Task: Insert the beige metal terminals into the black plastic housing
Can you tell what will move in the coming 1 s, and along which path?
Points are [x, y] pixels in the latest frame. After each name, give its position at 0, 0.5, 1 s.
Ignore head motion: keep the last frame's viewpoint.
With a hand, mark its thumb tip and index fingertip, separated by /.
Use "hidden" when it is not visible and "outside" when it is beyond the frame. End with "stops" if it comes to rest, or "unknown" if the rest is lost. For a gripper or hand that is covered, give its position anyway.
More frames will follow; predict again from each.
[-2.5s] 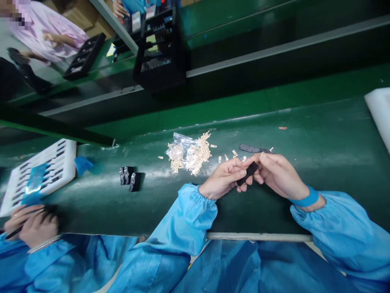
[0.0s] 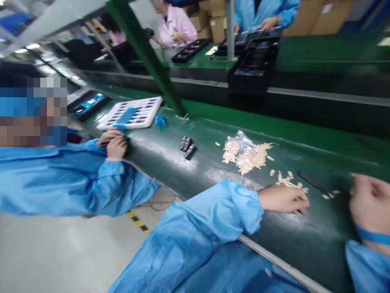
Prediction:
black plastic housing: [351, 167] [381, 149] [381, 149]
left hand: [309, 208]/[306, 210] [287, 200]/[283, 201] [192, 164]/[189, 159]
right hand: [366, 178]/[357, 174] [367, 181]/[356, 176] [324, 192]/[327, 190]

